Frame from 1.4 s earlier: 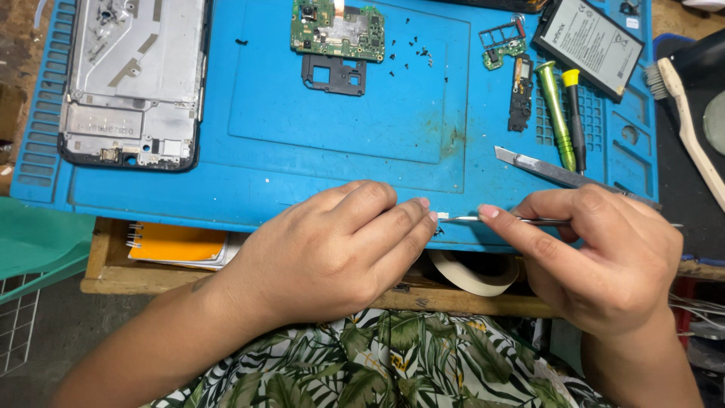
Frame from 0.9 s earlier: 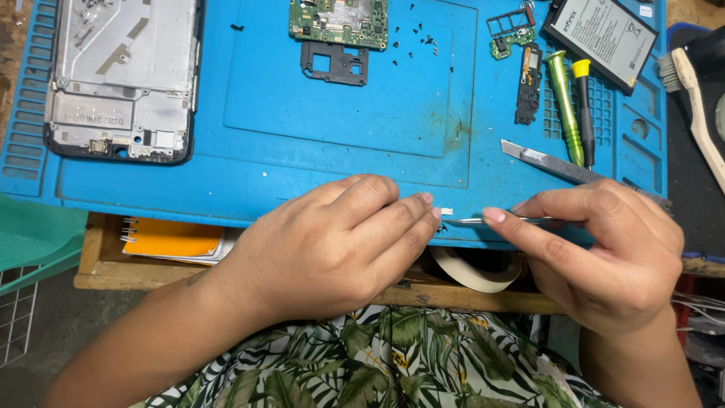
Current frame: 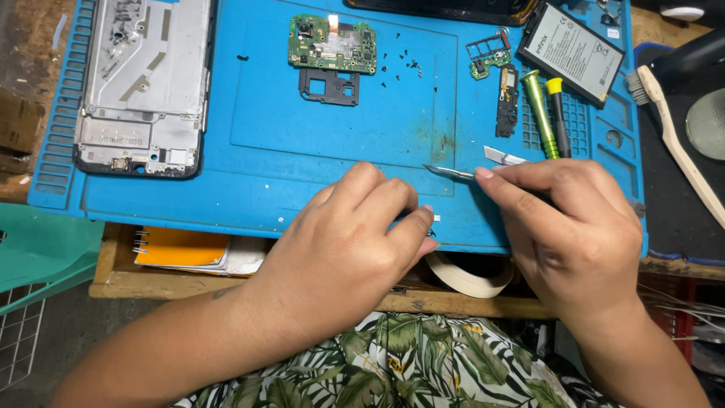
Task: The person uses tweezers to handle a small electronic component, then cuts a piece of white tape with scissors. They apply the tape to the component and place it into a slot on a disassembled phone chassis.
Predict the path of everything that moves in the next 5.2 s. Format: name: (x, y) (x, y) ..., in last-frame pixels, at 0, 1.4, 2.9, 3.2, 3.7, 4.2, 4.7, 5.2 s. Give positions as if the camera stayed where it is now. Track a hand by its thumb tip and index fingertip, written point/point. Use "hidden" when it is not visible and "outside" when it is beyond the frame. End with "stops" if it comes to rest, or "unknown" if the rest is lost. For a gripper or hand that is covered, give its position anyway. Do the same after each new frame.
curved metal tweezers: (515, 185) (473, 180) stops
small flex cable component with white strip: (435, 221) (468, 248) (466, 222) (463, 215) (458, 210) stops
left hand: (427, 258)/(424, 217) (444, 276)/(467, 254) (439, 229)/(444, 217) (434, 223)/(441, 210) (436, 223)/(436, 209) (440, 223)/(431, 213) (440, 222)/(433, 210) (439, 216)/(430, 213)
right hand: (506, 197)/(484, 171) (493, 249)/(487, 249) (504, 198)/(504, 178) (484, 206)/(481, 197) (473, 220)/(473, 207) (469, 218)/(471, 206) (468, 217)/(471, 206) (469, 221)/(471, 215)

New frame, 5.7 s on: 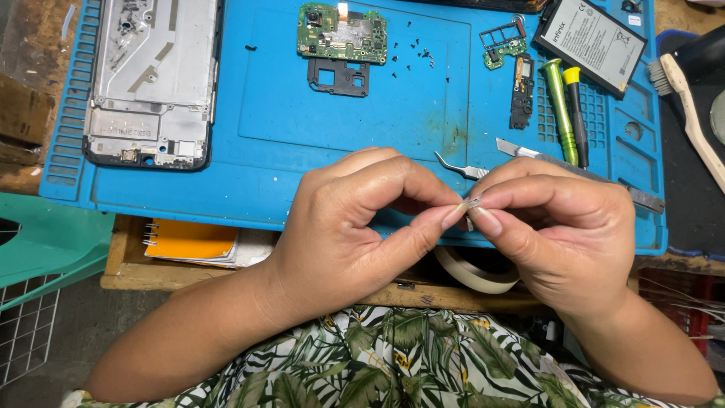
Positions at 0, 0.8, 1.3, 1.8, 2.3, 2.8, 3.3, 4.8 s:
curved metal tweezers: (483, 175) (483, 175) (483, 175) (483, 175) (483, 175) (483, 175) (483, 175) (537, 186)
small flex cable component with white strip: (471, 204) (473, 221) (472, 218) (469, 218) (464, 228) (471, 226) (467, 231) (435, 209)
left hand: (450, 215)/(440, 212) (451, 237)/(452, 216) (449, 234)/(452, 214) (451, 229)/(445, 215) (454, 251)/(462, 212) (440, 258)/(464, 236) (431, 249)/(463, 230) (414, 242)/(419, 203)
right hand: (479, 218)/(480, 215) (493, 218)/(495, 202) (485, 216)/(492, 204) (484, 222)/(485, 206) (485, 225)/(490, 220) (495, 224)/(494, 222) (492, 224)/(486, 227) (520, 196)/(507, 162)

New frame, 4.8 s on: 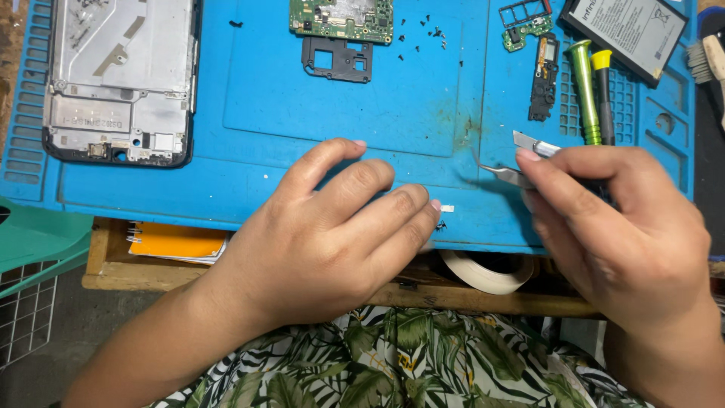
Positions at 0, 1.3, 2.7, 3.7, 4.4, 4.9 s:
curved metal tweezers: (566, 190) (536, 205) stops
left hand: (419, 245)/(426, 203) (431, 243)/(434, 202) (428, 231)/(430, 201) (423, 234)/(428, 202) stops
right hand: (539, 192)/(529, 156) (522, 218)/(496, 201) (530, 216)/(501, 200) (513, 220)/(496, 209) (521, 215)/(497, 203) (522, 214)/(496, 202)

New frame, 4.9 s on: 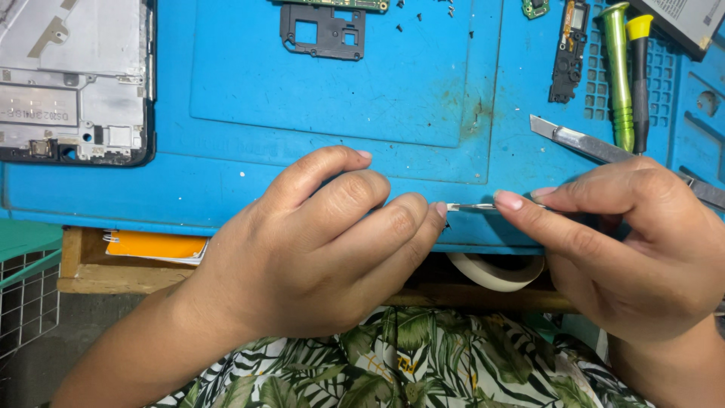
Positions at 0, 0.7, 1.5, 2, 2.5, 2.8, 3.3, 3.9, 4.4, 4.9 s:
curved metal tweezers: (555, 209) (558, 207) (546, 166) stops
small flex cable component with white strip: (451, 209) (453, 206) (446, 211) (446, 204) (447, 208) (440, 210) (440, 210) (440, 210) (443, 212) (464, 223)
left hand: (424, 241)/(434, 204) (426, 239)/(438, 201) (415, 244)/(430, 208) (405, 242)/(426, 205) (416, 242)/(434, 204) (397, 233)/(406, 203) (396, 231)/(400, 212) (402, 231)/(398, 219) (400, 238)/(430, 206) (451, 260)/(445, 226)
right hand: (540, 209)/(511, 199) (538, 210)/(512, 199) (509, 215)/(473, 201) (506, 218)/(461, 201) (504, 221)/(487, 208) (521, 218)/(557, 218) (544, 197)/(550, 176) (472, 236)/(446, 215) (484, 236)/(458, 220) (484, 216)/(484, 209)

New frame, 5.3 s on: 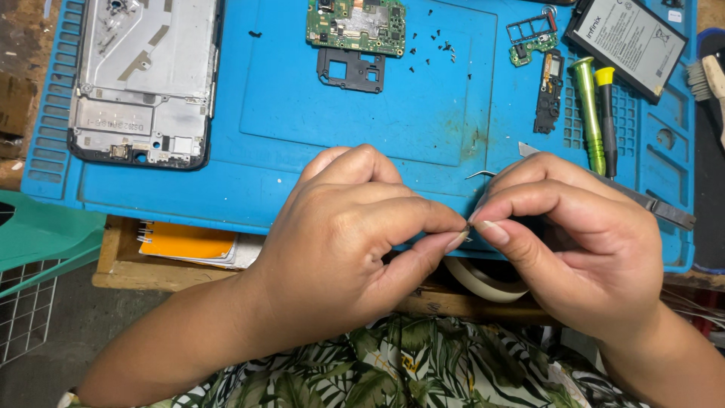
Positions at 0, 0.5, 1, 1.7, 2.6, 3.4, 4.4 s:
small flex cable component with white strip: (469, 228) (472, 224) (475, 219) (474, 231) (470, 218) (483, 241) (471, 247)
left hand: (455, 250)/(451, 232) (449, 241)/(458, 216) (450, 245)/(465, 210) (454, 246)/(463, 224) (444, 238)/(465, 212) (444, 258)/(466, 234) (416, 276)/(459, 265)
right hand: (486, 225)/(485, 217) (483, 226)/(503, 215) (476, 219)/(499, 207) (477, 224)/(493, 224) (497, 242)/(518, 218) (490, 232)/(504, 232) (516, 233)/(537, 216)

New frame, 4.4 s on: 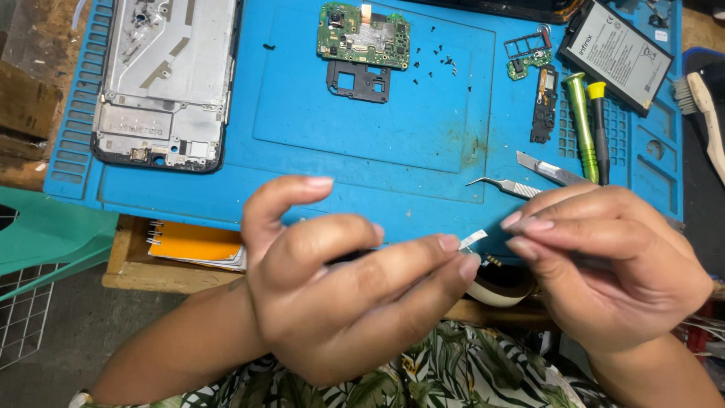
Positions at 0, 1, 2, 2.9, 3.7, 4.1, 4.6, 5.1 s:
small flex cable component with white strip: (472, 241) (589, 285) hidden (550, 226) (462, 231) (675, 173) (507, 227) (439, 229)
silver and black phone chassis: (169, 73) (174, 71) (433, 199) (473, 185) (459, 166) (441, 196) (462, 170) (458, 167)
left hand: (420, 271)/(461, 258) (236, 146)/(75, 28) (360, 295)/(385, 71) (414, 253)/(472, 129) (391, 245)/(407, 156) (373, 256)/(412, 153) (395, 233)/(426, 149) (396, 237)/(421, 188)
right hand: (513, 234)/(533, 217) (590, 289)/(596, 279) (549, 231)/(545, 221) (586, 217)/(608, 204) (478, 233)/(477, 210) (633, 206)/(644, 196) (531, 226)/(542, 215) (461, 238)/(456, 228)

